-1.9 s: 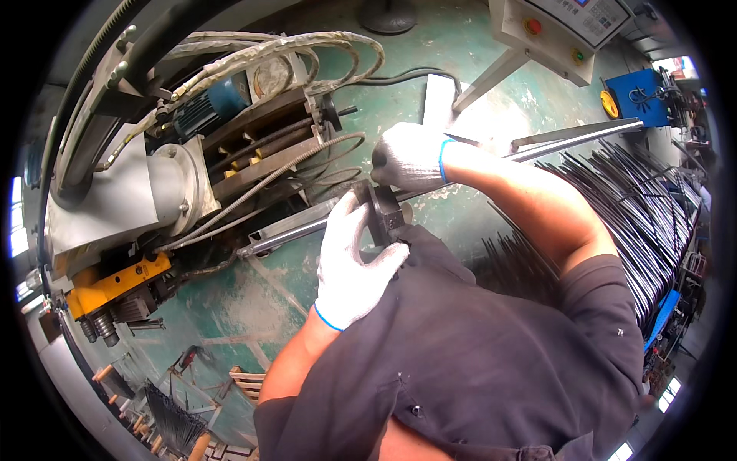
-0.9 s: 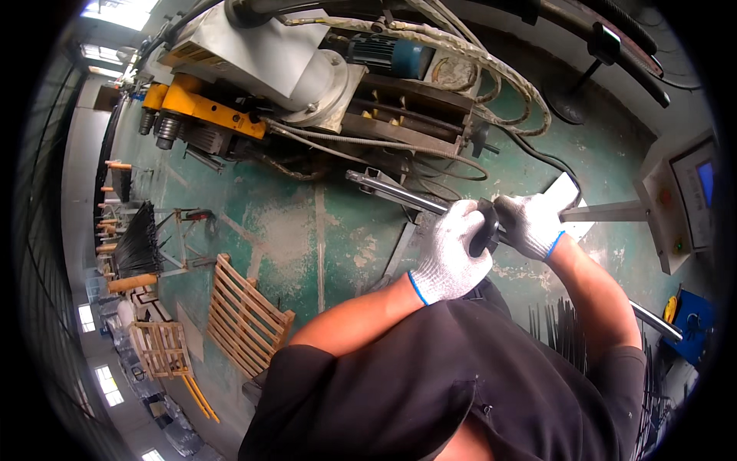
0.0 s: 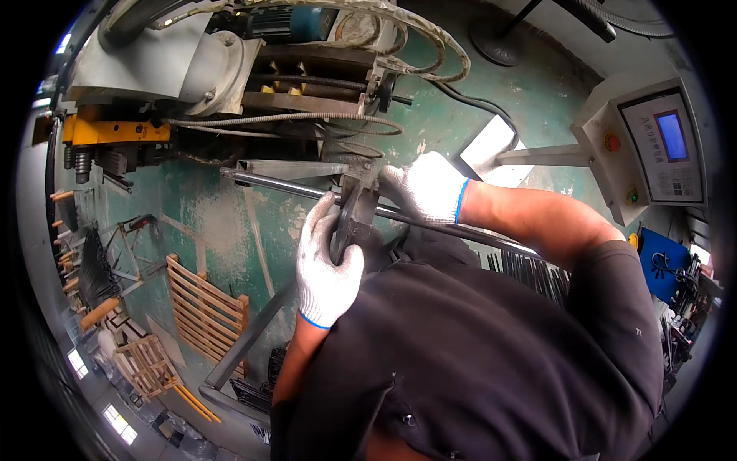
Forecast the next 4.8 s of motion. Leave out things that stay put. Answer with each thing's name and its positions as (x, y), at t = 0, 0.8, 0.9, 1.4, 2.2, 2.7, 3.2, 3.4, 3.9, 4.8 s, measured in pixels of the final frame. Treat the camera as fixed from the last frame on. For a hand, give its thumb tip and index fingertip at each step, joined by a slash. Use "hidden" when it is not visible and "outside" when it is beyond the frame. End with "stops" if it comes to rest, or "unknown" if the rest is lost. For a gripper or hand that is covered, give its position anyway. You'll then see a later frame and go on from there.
black metal stop block: (355, 213) (354, 211) (353, 210) (351, 212) (379, 220) stops
metal hex key: hidden (366, 109) (366, 111) (372, 175) (377, 160) (405, 157) (408, 159) (408, 160) (398, 163) (394, 165)
left hand: (351, 247)/(337, 205) (344, 240)/(337, 191) (343, 240)/(340, 196) (344, 236)/(343, 192) (367, 243)/(366, 197) (370, 245)/(367, 196) (370, 246)/(368, 199) (371, 246)/(370, 200) (377, 242)/(363, 193) (371, 243)/(368, 196)
right hand: (396, 192)/(392, 178) (344, 163)/(343, 158) (344, 162)/(346, 158) (371, 170)/(372, 160) (370, 157)/(380, 151) (413, 165)/(396, 147) (413, 169)/(414, 161) (411, 169)/(411, 160) (403, 180)/(398, 174) (399, 183)/(394, 176)

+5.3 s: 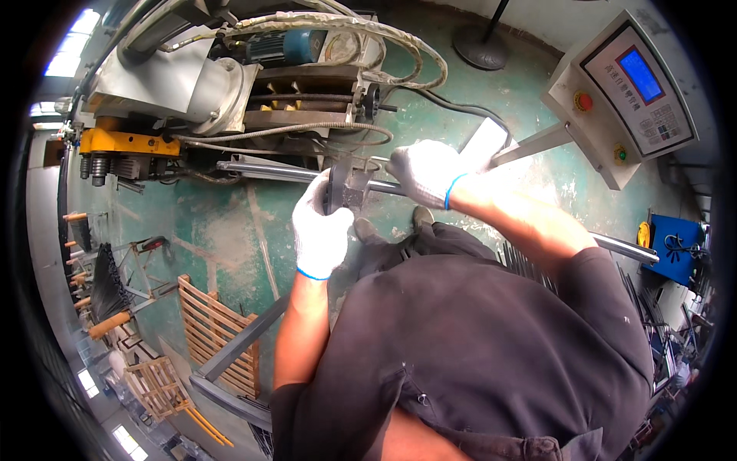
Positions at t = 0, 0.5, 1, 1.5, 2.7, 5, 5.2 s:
black metal stop block: (346, 188) (336, 193) stops
metal hex key: (379, 160) (359, 178) (359, 178) hidden hidden hidden hidden
left hand: (342, 211)/(341, 172) (331, 211)/(335, 192) (218, 175)/(217, 174) (139, 193)/(135, 191) (97, 175)/(91, 170) (123, 203)/(125, 199) (122, 198)/(123, 195)
right hand: (392, 169)/(404, 170) (426, 162)/(433, 146) (250, 204)/(242, 182) (183, 160)/(177, 148) (159, 150)/(161, 144) (221, 312)/(218, 306) (154, 226)/(161, 219)

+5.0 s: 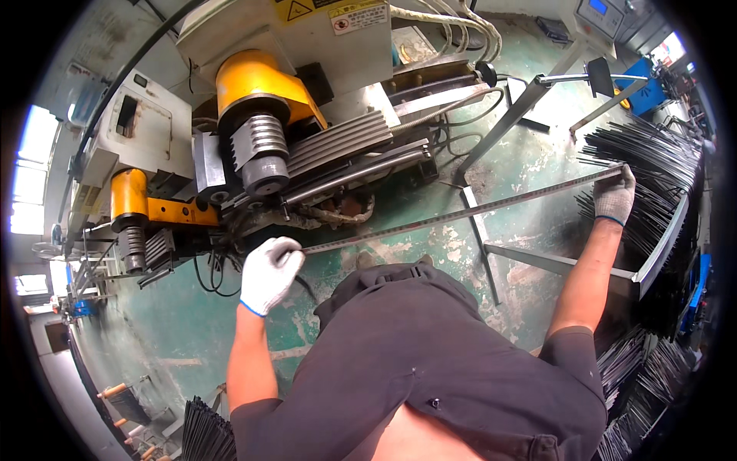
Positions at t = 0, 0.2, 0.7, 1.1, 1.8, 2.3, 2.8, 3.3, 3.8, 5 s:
green and black tape measure: (288, 254) (288, 246) (237, 226) (247, 212) (256, 210) (258, 210) (274, 218) (365, 150) (319, 137) hidden
left hand: (303, 256)/(299, 249) (299, 243)/(294, 240) (241, 226)/(238, 226) (249, 213)/(244, 212) (271, 198)/(259, 197) (275, 197)/(259, 198) (295, 210)/(281, 205) (375, 145)/(360, 136) (335, 138)/(313, 122) (568, 78)/(558, 62)
right hand: (620, 164)/(617, 162) (506, 169)/(493, 168) (533, 111)/(514, 118) (510, 97)/(499, 103) (517, 90)/(510, 97) (519, 90)/(510, 96) (521, 94)/(508, 100) (410, 156)/(403, 163) (508, 209)/(504, 212) (594, 63)/(593, 62)

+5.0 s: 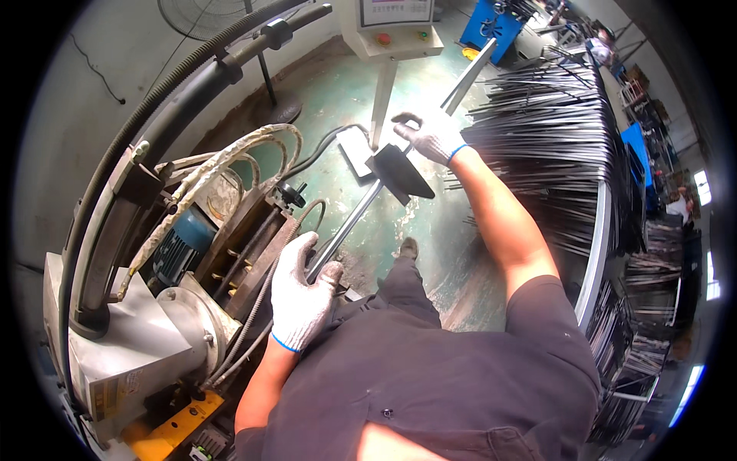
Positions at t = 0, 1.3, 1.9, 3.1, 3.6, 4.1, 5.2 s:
black metal stop block: (398, 174) (380, 178) (384, 185) (387, 178) (402, 161) (417, 145) (425, 139)
metal hex key: hidden hidden (360, 179) hidden hidden (385, 152) (419, 110)
left hand: (335, 265)/(315, 237) (394, 182)/(371, 181) (402, 200)/(364, 201) (411, 198)/(371, 191) (423, 182)/(383, 178) (432, 167)/(393, 162) (363, 229)/(358, 227)
right hand: (397, 129)/(397, 122) (365, 168)/(368, 168) (355, 193)/(353, 186) (340, 203)/(340, 207) (352, 187)/(351, 192) (370, 166)/(371, 169) (389, 88)/(375, 89)

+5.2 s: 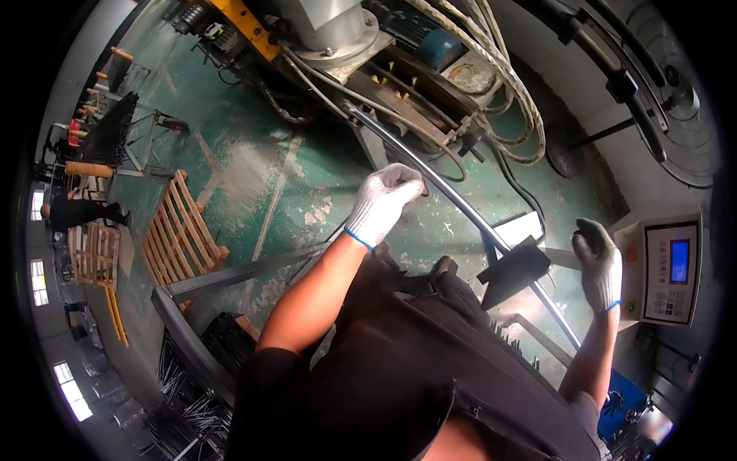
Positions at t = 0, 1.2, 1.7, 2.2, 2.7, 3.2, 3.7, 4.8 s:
green and black tape measure: hidden hidden (221, 37) (206, 49) (206, 58) (208, 69) (206, 72) (196, 50)
left hand: (418, 187)/(422, 183) (219, 40)/(231, 22) (216, 45)/(234, 30) (202, 59)/(222, 44) (200, 76)/(222, 56) (205, 82)/(218, 60) (206, 80)/(219, 61) (203, 57)/(212, 46)
right hand: (579, 239)/(579, 224) (264, 35)/(270, 32) (225, 34)/(239, 32) (207, 50)/(216, 48) (201, 63)/(207, 59) (215, 71)/(221, 65) (285, 98)/(295, 95) (351, 150)/(344, 151)

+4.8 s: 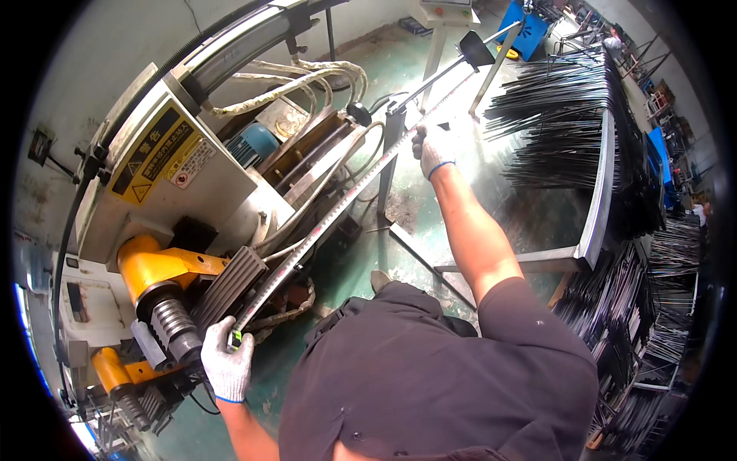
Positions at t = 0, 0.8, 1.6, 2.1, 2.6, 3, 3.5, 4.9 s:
left hand: (246, 338)/(232, 321) (228, 342)/(213, 329) (231, 346)/(218, 332) (231, 346)/(219, 333) (237, 345)/(225, 338) (243, 340)/(222, 331) (227, 334)/(211, 330) (230, 327)/(214, 326)
right hand: (417, 126)/(417, 131) (434, 110)/(438, 114) (433, 107)/(437, 112) (434, 107)/(437, 112) (437, 108)/(439, 112) (439, 105)/(440, 109) (427, 109)/(431, 113) (436, 97)/(440, 103)

